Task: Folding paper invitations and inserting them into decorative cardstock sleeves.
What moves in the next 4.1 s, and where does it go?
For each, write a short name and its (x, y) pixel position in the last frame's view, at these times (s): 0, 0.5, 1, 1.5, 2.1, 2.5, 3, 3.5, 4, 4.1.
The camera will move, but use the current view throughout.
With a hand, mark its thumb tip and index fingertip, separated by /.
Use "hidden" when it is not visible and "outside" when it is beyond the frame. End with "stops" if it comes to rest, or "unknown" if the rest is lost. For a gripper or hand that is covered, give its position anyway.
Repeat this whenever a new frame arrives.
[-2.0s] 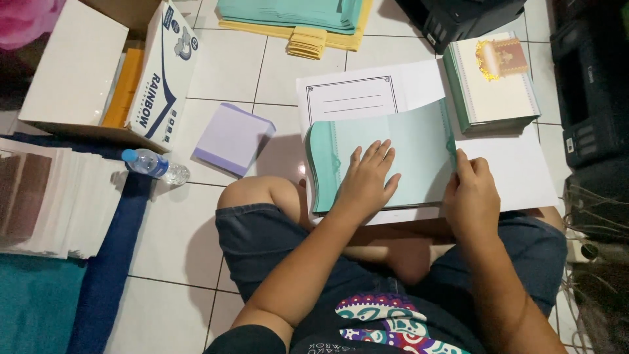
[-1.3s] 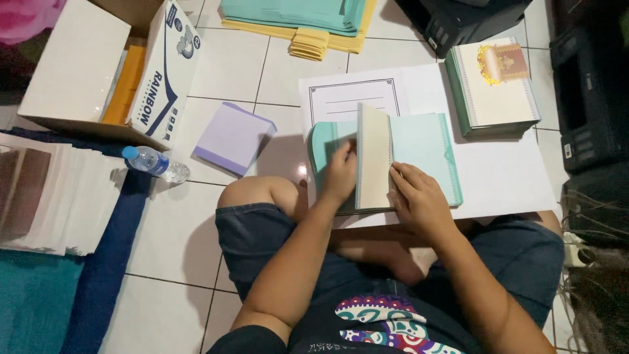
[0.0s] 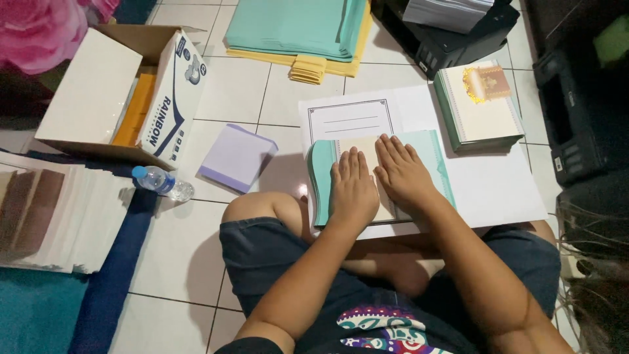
teal and cream invitation card: (358, 180) (356, 180) (357, 180) (355, 181) (357, 180) (354, 184) (357, 193) (377, 176) (372, 188) (374, 188)
left hand: (370, 178)/(362, 154) (371, 177)/(362, 154) (371, 176)/(361, 153) (370, 175)/(360, 152) (370, 175)/(361, 153) (383, 216)/(397, 181) (376, 171)/(382, 159) (370, 167)/(347, 130) (368, 181)/(370, 156) (373, 179)/(375, 156)
right hand: (376, 167)/(378, 143) (377, 184)/(380, 159) (378, 183)/(380, 157) (376, 175)/(378, 150) (376, 165)/(377, 142) (415, 179)/(416, 149) (451, 175)/(412, 161) (402, 189)/(404, 166) (402, 203)/(401, 163) (404, 197)/(401, 168)

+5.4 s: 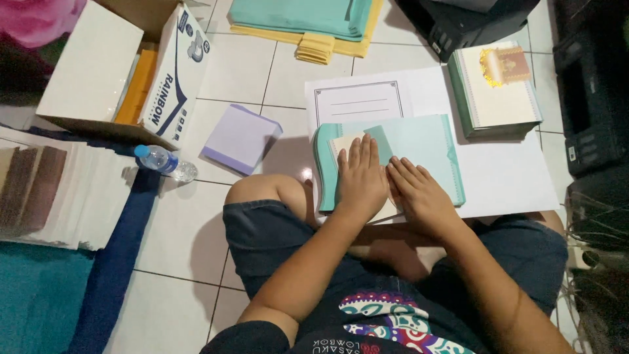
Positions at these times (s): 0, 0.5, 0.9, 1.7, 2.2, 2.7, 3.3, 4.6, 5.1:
left hand: (382, 168)/(373, 141) (379, 170)/(372, 142) (382, 169)/(373, 141) (375, 173)/(378, 156) (384, 174)/(399, 168) (387, 169)/(378, 137) (375, 163)/(361, 140) stops
right hand: (402, 194)/(387, 164) (384, 167)/(376, 140) (387, 175)/(381, 147) (441, 163)/(421, 162) (436, 166)/(422, 158) (400, 198)/(397, 176) (396, 197)/(390, 168) (405, 199)/(390, 171) (406, 197)/(393, 169)

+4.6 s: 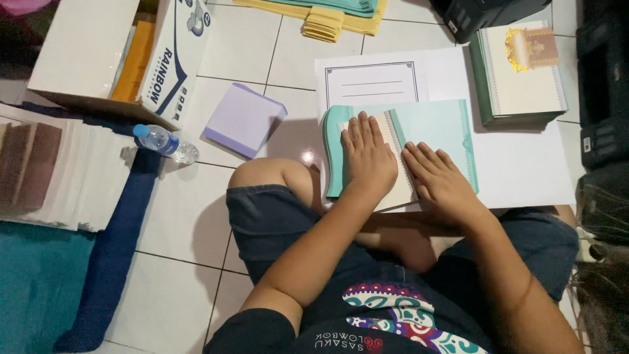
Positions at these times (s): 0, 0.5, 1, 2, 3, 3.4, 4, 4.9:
teal and cream invitation card: (379, 160) (381, 160) (382, 163) (423, 172) (535, 66) stops
left hand: (387, 145)/(373, 119) (389, 146)/(374, 119) (388, 147)/(374, 120) (421, 199)/(461, 177) (418, 170)/(418, 144) (414, 162)/(413, 141) (411, 157)/(411, 139) (427, 174)/(416, 149)
right hand: (418, 182)/(402, 152) (418, 180)/(405, 151) (402, 144)/(388, 117) (437, 185)/(435, 173) (552, 80)/(589, 67) (452, 161)/(475, 153) (459, 140)/(466, 145) (458, 152)/(473, 154)

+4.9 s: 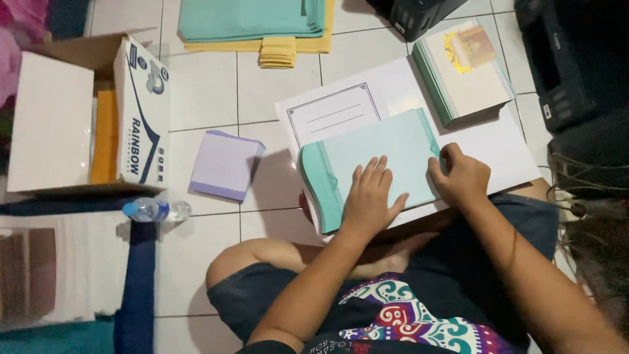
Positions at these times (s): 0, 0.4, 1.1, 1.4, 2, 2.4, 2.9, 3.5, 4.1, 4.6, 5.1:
white lap board: (405, 143) (405, 143) (414, 145) (415, 138) (420, 137) (421, 155) (431, 153) (432, 144) (438, 148) (438, 142) (458, 151)
stack of unfolded teal cards: (371, 173) (371, 173) (381, 173) (384, 169) (379, 161) (377, 172) (399, 173) (389, 161) (392, 157) (396, 155) (417, 165)
stack of folded cream and gold invitations: (462, 74) (462, 74) (471, 82) (482, 82) (500, 87) (498, 101) (509, 99) (510, 109) (514, 124) (519, 112) (541, 112)
left hand: (406, 194)/(390, 171) (387, 222)/(393, 180) (376, 212)/(392, 183) (378, 214)/(395, 183) (386, 208)/(399, 180) (379, 208)/(395, 188) (407, 222)/(399, 187) (332, 163)/(318, 159) (338, 156)/(324, 151) (343, 153)/(330, 158) (367, 161)/(341, 151)
right hand: (431, 160)/(446, 157) (433, 161)/(444, 160) (511, 169)/(523, 156) (517, 180)/(518, 172) (557, 285)/(550, 282) (593, 298)/(566, 287) (503, 227)/(499, 224) (526, 175)/(539, 165) (529, 173)/(538, 167) (419, 253)/(423, 246) (377, 203)/(388, 198)

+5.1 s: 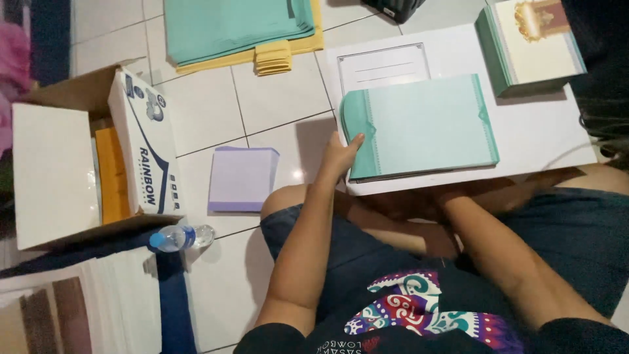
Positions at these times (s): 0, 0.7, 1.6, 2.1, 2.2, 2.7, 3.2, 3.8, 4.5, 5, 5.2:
teal and cream invitation card: (419, 127) (419, 127) (419, 127) (419, 127) (419, 127) (419, 127) (419, 127) (419, 127) (405, 136) (410, 135) (410, 135)
white lap board: (457, 106) (420, 109) (437, 111) (438, 111) (434, 105) (450, 100) (463, 100) (458, 114) stops
stack of unfolded teal cards: (419, 130) (387, 129) (403, 129) (397, 134) (393, 130) (408, 124) (422, 127) (417, 140) stops
stack of folded cream and gold invitations: (532, 46) (488, 53) (505, 48) (517, 51) (517, 38) (524, 40) (539, 43) (528, 59) stops
left hand: (368, 136)/(342, 135) (334, 134)/(323, 132) (349, 136)/(334, 130) (342, 141)/(330, 140) (340, 140)/(326, 139) (345, 137)/(334, 137) (354, 147)/(339, 132) (415, 140)/(412, 125) (407, 141)/(407, 127) stops
right hand: (388, 180)/(398, 175) (421, 211)/(430, 212) (404, 219)/(416, 224) (452, 203)/(452, 212) (535, 160)/(530, 176) (554, 138)/(562, 129) (557, 160)/(594, 138) (472, 129)/(472, 127) (474, 138)/(468, 120) (460, 146)/(475, 116) (455, 150)/(468, 121)

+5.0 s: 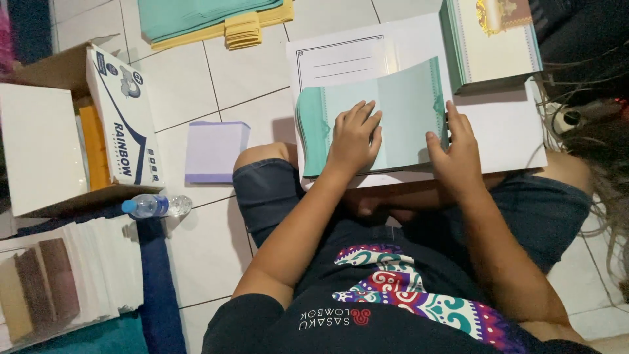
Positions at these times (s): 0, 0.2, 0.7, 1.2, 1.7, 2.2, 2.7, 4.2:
teal and cream invitation card: (372, 121) (372, 122) (362, 121) (351, 129) (349, 129) (347, 131) (350, 129) (346, 134)
left hand: (379, 127)/(381, 113) (380, 128)/(381, 114) (342, 118)/(361, 123) (353, 108)/(355, 84) (375, 117)/(378, 94) (375, 120)/(373, 94) (368, 119)/(369, 91) (373, 131)/(390, 124)
right hand: (429, 134)/(448, 103) (425, 138)/(440, 108) (392, 162)/(379, 138) (386, 156)/(384, 140) (394, 136)/(385, 112) (384, 130)/(380, 103) (384, 164)/(387, 132) (420, 124)/(435, 97)

